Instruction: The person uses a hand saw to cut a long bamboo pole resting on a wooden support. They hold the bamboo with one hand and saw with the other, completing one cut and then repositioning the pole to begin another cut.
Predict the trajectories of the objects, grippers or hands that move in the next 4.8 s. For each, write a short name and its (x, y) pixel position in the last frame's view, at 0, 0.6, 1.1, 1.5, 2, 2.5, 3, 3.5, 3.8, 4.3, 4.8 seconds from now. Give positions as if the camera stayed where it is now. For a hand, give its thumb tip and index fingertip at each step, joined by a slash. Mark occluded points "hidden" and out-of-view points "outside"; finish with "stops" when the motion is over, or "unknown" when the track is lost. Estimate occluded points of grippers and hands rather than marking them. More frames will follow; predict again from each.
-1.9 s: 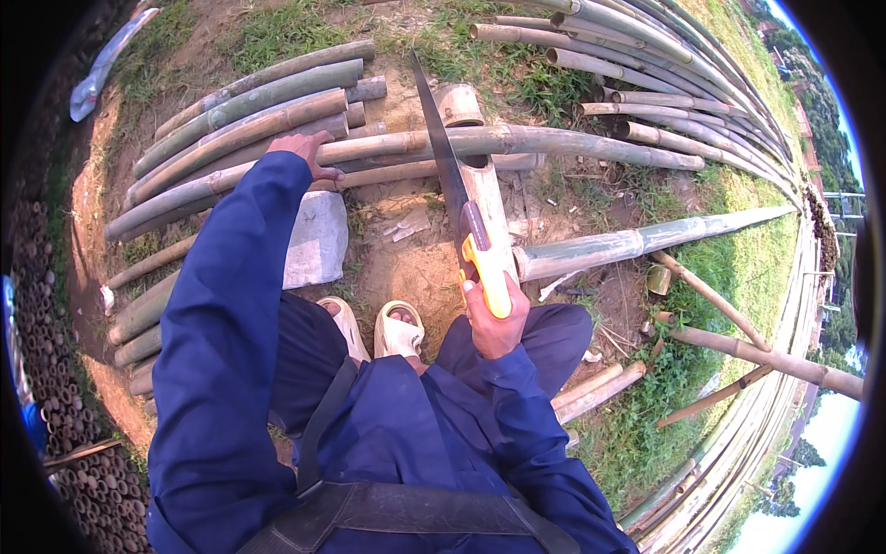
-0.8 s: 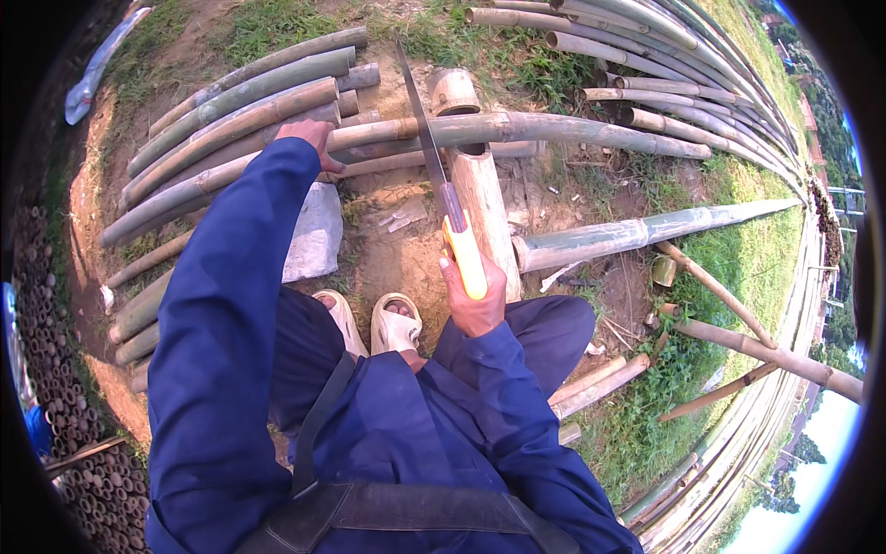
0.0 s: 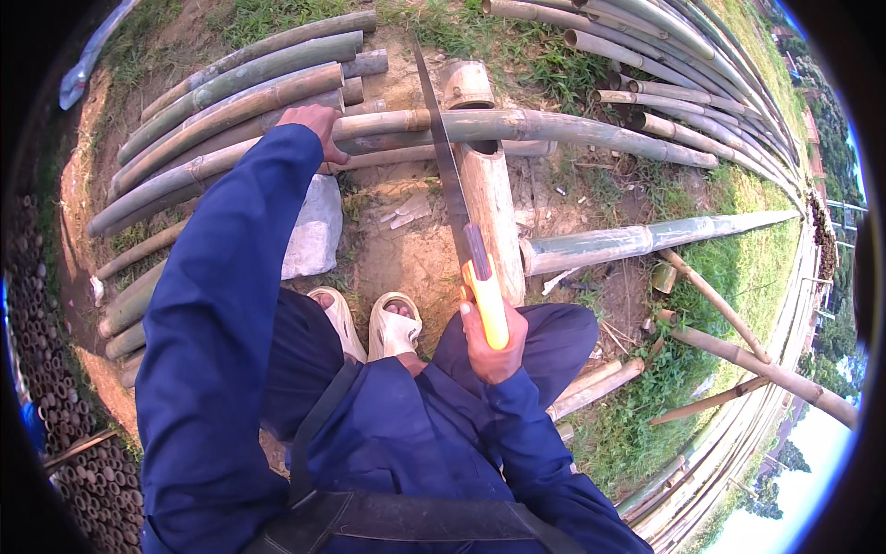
hand saw with orange handle: (460, 219) (458, 151) (457, 161) (462, 231) (462, 234) (447, 143) (440, 147) (440, 146) (450, 230) (444, 151) (446, 201)
long green bamboo pole: (446, 126) (446, 126) (446, 126) (446, 126) (446, 126) (446, 126) (406, 128) (403, 127) (405, 124) (399, 124) (411, 127)
thin split bamboo strip: (249, 152) (263, 146) (261, 146) (257, 149) (252, 152) (305, 249) stops
left hand: (341, 162)/(334, 118) (349, 157)/(340, 117) (346, 157)/(341, 119) (345, 160)/(337, 123) (345, 160)/(336, 125) (353, 168)/(344, 105) (346, 126)/(320, 122) (347, 121)/(323, 127) stops
right hand: (463, 306)/(469, 287) (456, 238)/(461, 239) (451, 253)/(457, 251) (462, 321)/(467, 308) (461, 317)/(465, 305) (448, 226)/(453, 215) (442, 232)/(447, 222) (437, 236)/(443, 229) (448, 318)/(457, 302) (442, 240)/(449, 236) (444, 293)/(451, 277)

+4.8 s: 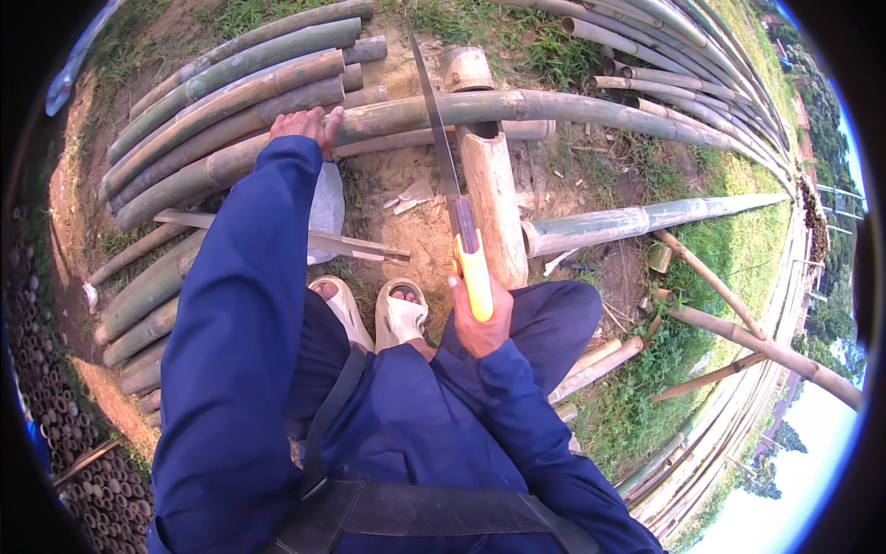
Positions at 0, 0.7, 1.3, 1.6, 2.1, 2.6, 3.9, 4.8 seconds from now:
hand saw with orange handle: (451, 186) (459, 218) (453, 132) (464, 242) (466, 241) (464, 242) (450, 119) (460, 229)
right hand: (453, 277)/(458, 260) (468, 317)/(474, 297) (457, 227)/(461, 229) (472, 331)/(476, 319) (471, 329)/(477, 313) (468, 334)/(475, 313) (448, 212)/(455, 212) (467, 321)/(474, 299)

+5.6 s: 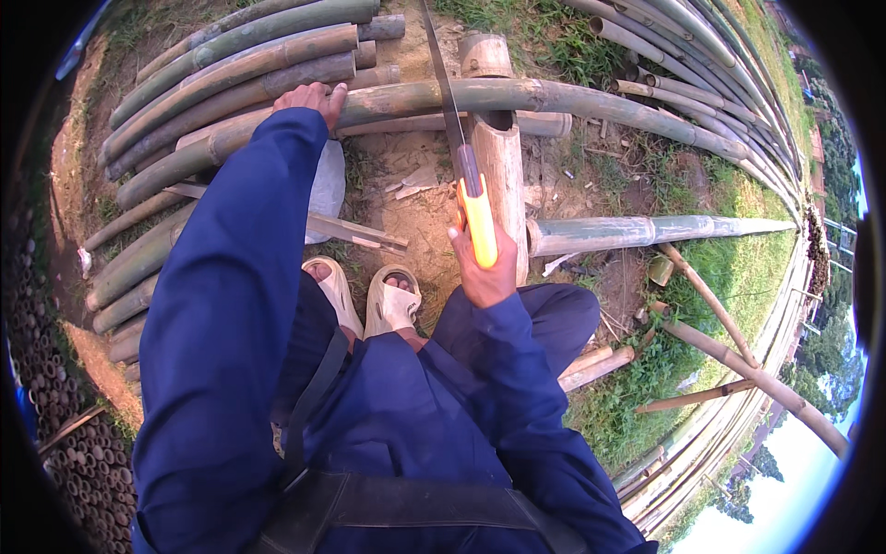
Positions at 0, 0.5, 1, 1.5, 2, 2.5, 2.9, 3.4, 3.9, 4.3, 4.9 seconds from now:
hand saw with orange handle: (457, 141) (455, 133) (457, 130) (462, 144) (457, 148) (457, 146) (463, 136) (462, 130) (466, 140) (470, 190) (460, 142)
right hand: (456, 246)/(464, 242) (454, 233)/(463, 232) (456, 232)/(465, 234) (457, 231)/(466, 230) (456, 245)/(464, 247) (455, 249)/(465, 250) (457, 231)/(465, 231) (455, 225)/(463, 223) (469, 234)/(476, 235) (480, 287)/(486, 272) (449, 230)/(456, 227)

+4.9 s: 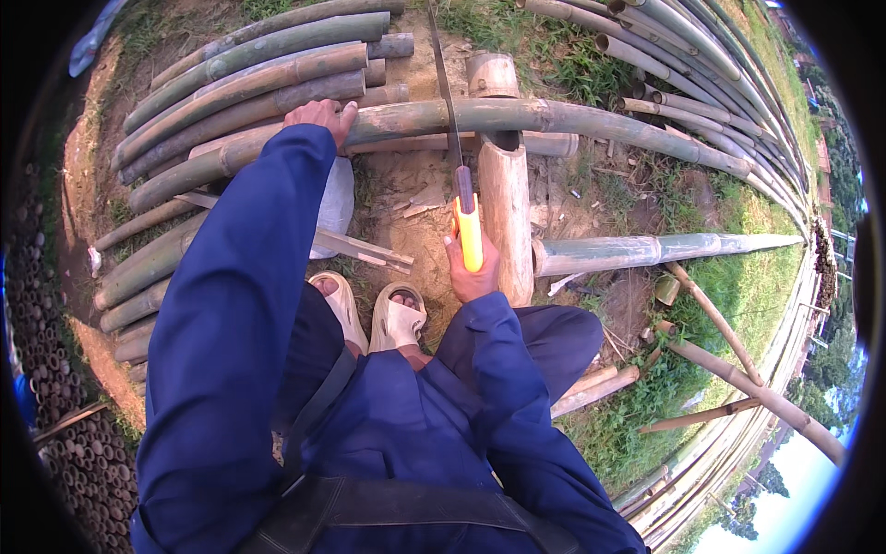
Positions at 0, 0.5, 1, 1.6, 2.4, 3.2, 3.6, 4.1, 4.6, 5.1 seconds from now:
hand saw with orange handle: (457, 158) (455, 146) (454, 133) (449, 164) (462, 189) (454, 136) (462, 208) (465, 230) (510, 210) (533, 205)
long green bamboo pole: (438, 118) (434, 115) (435, 114) (430, 113) (446, 114) (448, 112) (442, 113) (595, 127) stops
short green bamboo section: hidden hidden hidden hidden hidden hidden hidden (280, 142) (201, 163) (169, 331)
left hand: (351, 105)/(331, 112) (349, 104)/(328, 112) (349, 104)/(328, 111) (343, 106)/(320, 114) (341, 110)/(320, 119) (344, 109)/(325, 115) (336, 114)/(317, 120) (346, 119)/(326, 123) (217, 136)/(230, 113) (187, 293)/(185, 303)
right hand: (448, 246)/(455, 242) (449, 235)/(455, 231) (449, 227)/(456, 227) (447, 253)/(455, 244) (466, 278)/(471, 275) (460, 217)/(465, 214) (468, 289)/(473, 287) (471, 320)/(479, 324) (513, 341)/(518, 327) (537, 327)/(540, 326)

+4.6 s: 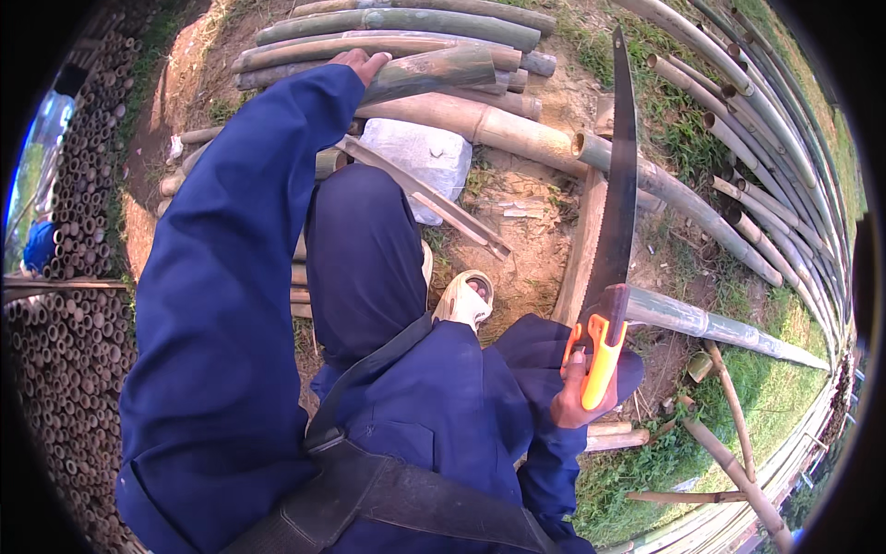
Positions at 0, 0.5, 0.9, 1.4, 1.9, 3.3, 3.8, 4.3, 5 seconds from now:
hand saw with orange handle: (615, 242) (635, 244) (626, 263) (651, 275) (711, 361) (695, 364) (699, 359) (708, 355) (696, 318)
long green bamboo pole: (687, 202) (687, 202) (687, 202) (687, 202) (687, 202) (609, 154) (572, 129) (580, 142) (590, 144)
short green bamboo section: (381, 83) (248, 225) (247, 227) (243, 230) (288, 219) stops
left hand: (369, 76)/(388, 61) (275, 203)/(267, 212) (267, 211)/(260, 215) (273, 209)/(254, 201) (520, 79)/(517, 68) (301, 100)/(315, 53) (276, 76)/(291, 47) (319, 128)/(326, 96) (426, 111)/(428, 83)
right hand: (578, 355)/(586, 345) (602, 350)/(605, 350) (596, 359)/(600, 358) (607, 372)/(609, 375) (649, 372)/(664, 376) (645, 359)/(657, 366) (646, 358)/(659, 365) (648, 363)/(660, 367) (651, 334)/(661, 340)

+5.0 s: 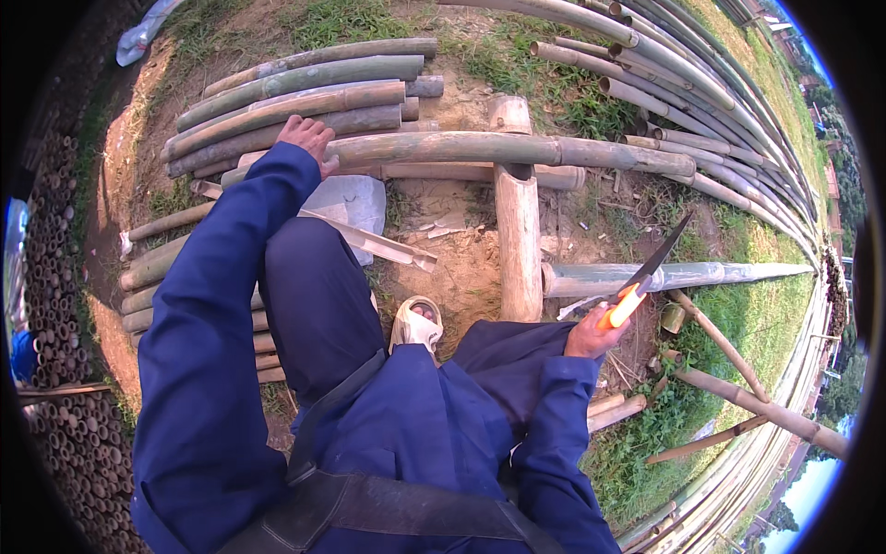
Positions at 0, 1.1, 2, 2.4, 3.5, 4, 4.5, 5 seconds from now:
hand saw with orange handle: (644, 274) (641, 284) (645, 279) (644, 273) (639, 270) (636, 268) (628, 256) (624, 255)
thin split bamboo strip: (330, 224) (330, 224) (307, 210) (309, 195) (342, 128) (342, 119) (366, 127) (356, 127)
left hand: (333, 161)/(330, 134) (435, 153)/(442, 127) (322, 227)/(325, 209) (301, 204)/(311, 175) (369, 146)/(375, 113) (383, 132)/(385, 105) (387, 150)/(393, 111) (446, 167)/(454, 119)
right hand: (604, 304)/(616, 307) (608, 306)/(621, 309) (611, 307)/(630, 306) (608, 304)/(628, 301) (608, 304)/(622, 303) (598, 308)/(608, 308) (582, 312)/(590, 313) (582, 317)/(590, 318)

